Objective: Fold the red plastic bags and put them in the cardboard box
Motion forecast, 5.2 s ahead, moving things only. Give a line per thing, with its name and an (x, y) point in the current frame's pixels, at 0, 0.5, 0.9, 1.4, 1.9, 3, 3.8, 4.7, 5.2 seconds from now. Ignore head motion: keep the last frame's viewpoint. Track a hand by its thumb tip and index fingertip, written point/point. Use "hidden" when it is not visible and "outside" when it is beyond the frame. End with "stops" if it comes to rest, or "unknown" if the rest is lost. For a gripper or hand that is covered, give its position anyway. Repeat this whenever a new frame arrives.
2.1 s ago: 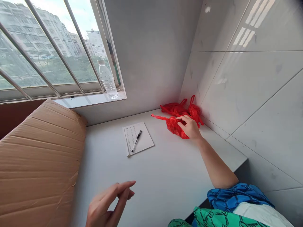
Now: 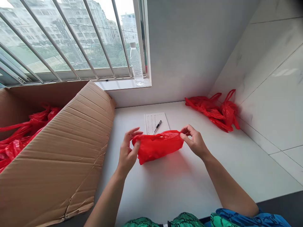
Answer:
red plastic bag: (159, 146) (159, 152) (156, 154) (158, 151) (158, 154) (157, 151) stops
red patterned candy packet: hidden hidden hidden hidden hidden (158, 154) (157, 146) (158, 146) (160, 146)
left hand: (141, 139)/(142, 131) (127, 142)/(127, 141) (133, 155)/(136, 163) (153, 156)/(149, 161) (148, 157)/(148, 152) (149, 147)/(148, 148) (153, 147)/(154, 142) (156, 150)/(157, 143) (149, 147)/(149, 138)
right hand: (180, 135)/(180, 134) (191, 128)/(192, 125) (165, 159)/(162, 151) (165, 155)/(164, 152) (159, 154)/(154, 151) (161, 145)/(163, 152) (160, 142)/(160, 150) (162, 142)/(162, 147) (163, 141)/(161, 147)

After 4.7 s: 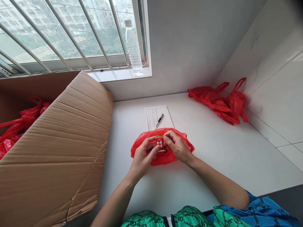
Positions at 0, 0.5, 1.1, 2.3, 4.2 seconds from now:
red plastic bag: (161, 148) (161, 148) (161, 148) (159, 152) (169, 156)
left hand: (159, 147)/(159, 139) (151, 144)/(151, 134) (141, 172)/(130, 162) (152, 129)/(148, 120) (159, 152)/(151, 134)
right hand: (165, 138)/(165, 143) (166, 137)/(164, 143) (195, 157)/(198, 149) (155, 144)/(159, 113) (183, 155)/(177, 133)

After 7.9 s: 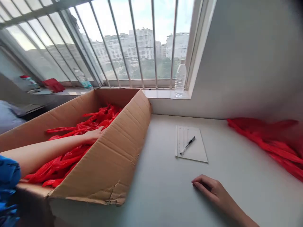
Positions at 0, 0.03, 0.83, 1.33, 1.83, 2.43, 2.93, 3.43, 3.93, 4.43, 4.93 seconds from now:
red plastic bag: (270, 144) (270, 144) (280, 140) (248, 142) (196, 171) (196, 173) (203, 177) (201, 168) (204, 175) (214, 194) (200, 181)
right hand: (197, 183)/(194, 187) (197, 182)/(193, 186) (253, 146)/(254, 140) (275, 131)/(262, 129) (208, 164)/(204, 159) (208, 176)/(207, 179) (210, 179)/(211, 176) (226, 166)/(224, 168) (237, 161)/(232, 161) (204, 183)/(203, 186) (201, 186)/(205, 177)

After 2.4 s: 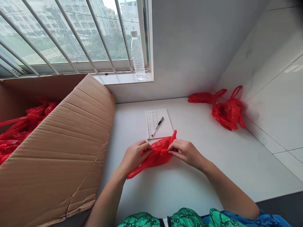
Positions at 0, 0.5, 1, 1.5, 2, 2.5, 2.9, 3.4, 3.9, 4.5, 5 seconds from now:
red plastic bag: (158, 154) (162, 155) (157, 148) (158, 151) (162, 161) (160, 156) (162, 155) (162, 155) (161, 155) (160, 153) (160, 153)
black and white candy packet: hidden hidden hidden hidden hidden hidden hidden hidden hidden (157, 146) (153, 153)
left hand: (150, 149)/(151, 153) (155, 151)/(159, 148) (133, 135)/(135, 130) (136, 137)/(137, 134) (143, 166)/(147, 172) (152, 159)/(144, 170) (150, 155)/(149, 159) (154, 161)/(153, 152) (155, 151)/(156, 141) (152, 146)/(153, 152) (152, 149)/(152, 138)
right hand: (171, 151)/(171, 154) (173, 153)/(173, 150) (182, 139)/(181, 141) (188, 132)/(186, 133) (167, 158)/(168, 161) (167, 161)/(171, 152) (173, 156)/(172, 149) (165, 153)/(162, 149) (162, 153)/(162, 152) (166, 143)/(175, 153) (170, 143)/(165, 139)

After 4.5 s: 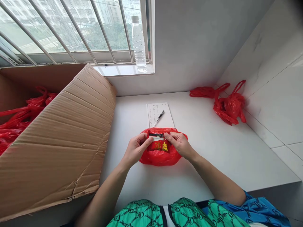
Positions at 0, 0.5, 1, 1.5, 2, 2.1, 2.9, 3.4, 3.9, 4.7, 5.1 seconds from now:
red plastic bag: (161, 149) (161, 149) (161, 149) (161, 149) (161, 149) (161, 149) (161, 149) (161, 149) (161, 149) (166, 147) (176, 150)
black and white candy packet: (157, 136) (153, 144) (153, 144) (153, 144) (153, 144) (153, 144) (153, 144) (153, 144) (153, 144) (153, 144) hidden
beige and red snack packet: hidden hidden hidden (156, 135) (160, 142) (160, 142) (157, 135) (156, 133) (156, 133) (156, 133) hidden
left hand: (152, 137)/(153, 143) (152, 141)/(152, 130) (155, 148)/(154, 133) (152, 138)/(154, 134) (159, 146)/(157, 135) (159, 145)/(157, 135) (150, 138)/(150, 133) (152, 141)/(154, 136) (156, 143)/(155, 145) (142, 141)/(141, 140) (144, 149)/(143, 149)
right hand: (166, 134)/(174, 144) (170, 136)/(165, 132) (168, 136)/(162, 133) (164, 144)/(154, 143) (163, 138)/(162, 140) (164, 137)/(164, 140) (168, 136)/(165, 135) (169, 136)/(167, 139) (165, 141)/(162, 148) (189, 125)/(190, 126) (195, 108)/(191, 112)

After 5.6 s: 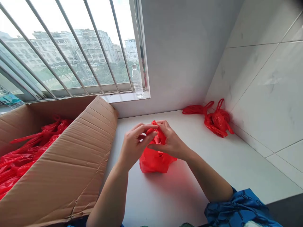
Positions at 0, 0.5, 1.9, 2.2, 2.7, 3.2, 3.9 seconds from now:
red plastic bag: (156, 158) (159, 151) (158, 153) (158, 155) (157, 158) (161, 159) (160, 162)
left hand: (155, 133)/(158, 127) (160, 136)/(158, 123) (155, 129)/(162, 127) (157, 131)/(160, 131) (138, 140)/(136, 135) (161, 160)/(160, 147) (161, 165)/(159, 152)
right hand: (150, 145)/(149, 127) (167, 121)/(162, 127) (162, 134)/(162, 132) (162, 139)/(162, 142) (186, 168)/(179, 167) (160, 171)/(157, 144) (160, 170)/(158, 151)

